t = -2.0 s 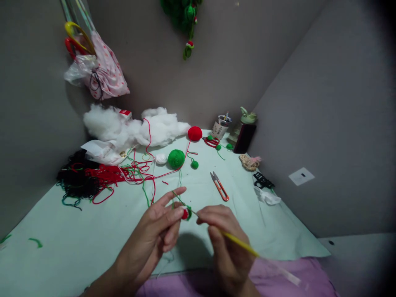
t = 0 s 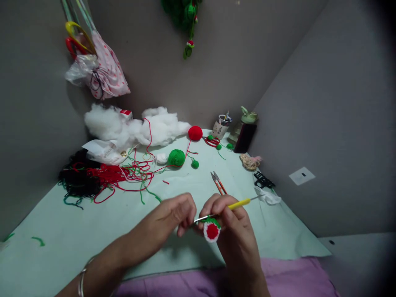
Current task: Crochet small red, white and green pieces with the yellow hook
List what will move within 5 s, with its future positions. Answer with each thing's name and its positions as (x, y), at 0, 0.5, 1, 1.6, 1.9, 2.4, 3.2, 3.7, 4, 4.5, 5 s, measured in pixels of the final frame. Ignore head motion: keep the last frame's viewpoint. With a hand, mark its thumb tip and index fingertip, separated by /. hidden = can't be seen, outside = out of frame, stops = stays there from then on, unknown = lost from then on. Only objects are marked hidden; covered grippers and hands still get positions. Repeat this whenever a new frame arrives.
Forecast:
yellow crochet hook: (238, 205) (239, 215) (238, 241) (242, 250) (217, 265) (239, 224) (236, 208) (228, 261) (247, 227) (246, 225) (240, 209)
small red, white and green crochet piece: (212, 230) (200, 218) (195, 211) (185, 211) (192, 214) (197, 216) (196, 216) (190, 215) (188, 211) (189, 208) (196, 215)
left hand: (188, 189)/(186, 221) (200, 213)/(204, 207) (197, 204)/(198, 191) (191, 208)/(191, 191) (196, 206)/(191, 186) (200, 212)/(197, 190) (197, 210)/(198, 194) (195, 211)/(193, 194) (194, 204)/(193, 189) (195, 201)/(195, 190) (200, 206)/(199, 195)
right hand: (225, 206)/(215, 214) (218, 208)/(208, 209) (208, 217)/(201, 212) (207, 227)/(195, 221) (199, 226)/(190, 216) (210, 214)/(201, 212) (220, 207)/(211, 212) (205, 226)/(193, 220) (216, 217)/(205, 214) (215, 215)/(207, 210) (223, 207)/(211, 210)

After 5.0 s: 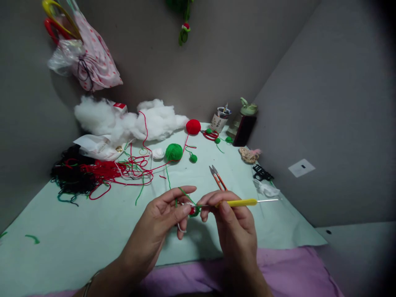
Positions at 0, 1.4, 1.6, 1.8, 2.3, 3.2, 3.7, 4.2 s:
yellow crochet hook: (239, 203) (245, 211) (238, 211) (237, 203) (212, 257) (238, 210) (242, 211) (244, 224)
small red, white and green crochet piece: (193, 210) (189, 206) (199, 212) (194, 212) (191, 216) (194, 211) (191, 209) (186, 206)
left hand: (197, 201)/(197, 189) (192, 200)/(194, 187) (198, 209)/(196, 189) (196, 206)/(196, 191) (195, 208)/(191, 184) (195, 206)/(195, 192) (194, 205)/(194, 190) (190, 200)/(192, 187)
right hand: (221, 201)/(209, 205) (217, 206)/(208, 206) (212, 204)/(204, 204) (221, 202)/(211, 206) (202, 220)/(188, 212) (214, 206)/(206, 207) (220, 208)/(207, 210) (211, 212)/(199, 207)

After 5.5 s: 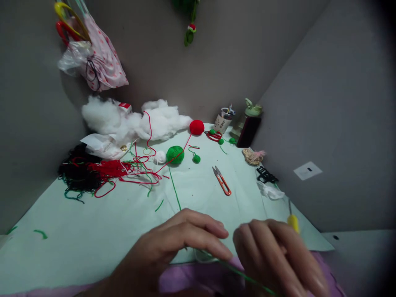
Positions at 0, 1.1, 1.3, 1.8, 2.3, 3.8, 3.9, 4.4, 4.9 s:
yellow crochet hook: (293, 223) (240, 202) (241, 209) (238, 208) (247, 221) (248, 221) (249, 221) (251, 222) (252, 227)
small red, white and green crochet piece: hidden (214, 218) (207, 216) (198, 212) (192, 210) (193, 212) stops
left hand: (214, 295)/(224, 260) (110, 177)/(165, 230) (203, 220)/(207, 205) (202, 206)/(203, 190) (195, 206)/(195, 189) (196, 203)/(192, 202) (197, 204)/(193, 203) (198, 204)/(194, 205) (197, 206)/(194, 210)
right hand: (317, 295)/outside (230, 201)/(222, 208) (224, 206)/(216, 209) (219, 205)/(209, 207) (220, 214)/(208, 214) (223, 214)/(213, 214) (223, 214)/(214, 213) (224, 212)/(214, 212) (223, 217)/(212, 218)

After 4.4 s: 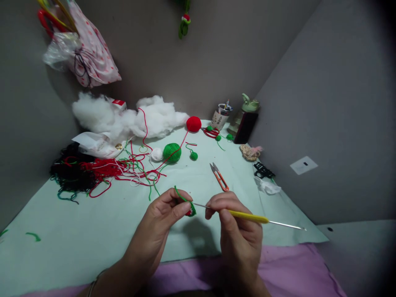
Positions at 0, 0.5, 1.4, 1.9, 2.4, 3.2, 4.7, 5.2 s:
yellow crochet hook: (248, 217) (249, 222) (240, 226) (237, 203) (223, 268) (238, 208) (246, 212) (254, 249)
small red, white and green crochet piece: (191, 210) (190, 212) (199, 215) (198, 217) (191, 212) (192, 213) (192, 209) (189, 210)
left hand: (194, 200)/(191, 202) (193, 203)/(191, 207) (202, 212)/(192, 181) (199, 211)/(189, 178) (197, 211)/(184, 177) (196, 206)/(181, 176) (195, 204)/(189, 182) (192, 203)/(185, 182)
right hand: (221, 208)/(211, 209) (220, 213)/(209, 215) (212, 213)/(202, 211) (224, 203)/(212, 209) (197, 228)/(188, 218) (220, 204)/(209, 206) (223, 209)/(210, 208) (217, 230)/(203, 223)

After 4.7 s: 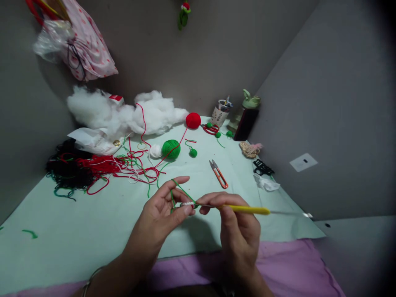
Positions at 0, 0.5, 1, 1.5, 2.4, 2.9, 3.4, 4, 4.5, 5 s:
yellow crochet hook: (246, 210) (254, 247) (245, 242) (211, 258) (244, 206) (250, 255) (254, 239) (252, 244) (247, 212) (247, 225)
left hand: (194, 201)/(188, 178) (191, 200)/(184, 179) (194, 200)/(191, 181) (196, 204)/(194, 184) (193, 203)/(192, 186) (190, 200)/(188, 183) (192, 199)/(191, 184) (190, 201)/(189, 187) (194, 197)/(194, 183) (193, 198)/(194, 186)
right hand: (222, 206)/(210, 205) (217, 227)/(202, 220) (209, 217)/(199, 209) (196, 222)/(188, 211) (222, 204)/(210, 208) (212, 228)/(197, 221) (218, 223)/(206, 217) (213, 222)/(198, 218) (223, 207)/(211, 207) (213, 211)/(203, 205)

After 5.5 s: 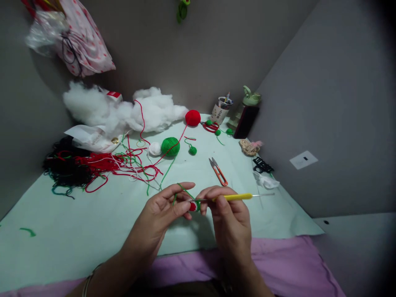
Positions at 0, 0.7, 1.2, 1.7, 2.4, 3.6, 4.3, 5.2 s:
yellow crochet hook: (235, 197) (223, 248) (219, 246) (242, 210) (237, 232) (253, 221) (239, 203) (239, 256)
left hand: (195, 198)/(195, 185) (193, 197)/(193, 182) (197, 202)/(194, 183) (191, 196)/(188, 183) (195, 197)/(182, 170) (194, 198)/(192, 179) (195, 198)/(194, 181) (196, 203)/(191, 181)
right hand: (217, 196)/(207, 199) (202, 214)/(192, 206) (197, 213)/(192, 203) (217, 204)/(206, 203) (207, 209)/(197, 204) (219, 211)/(206, 206) (218, 201)/(208, 201) (204, 222)/(191, 212)

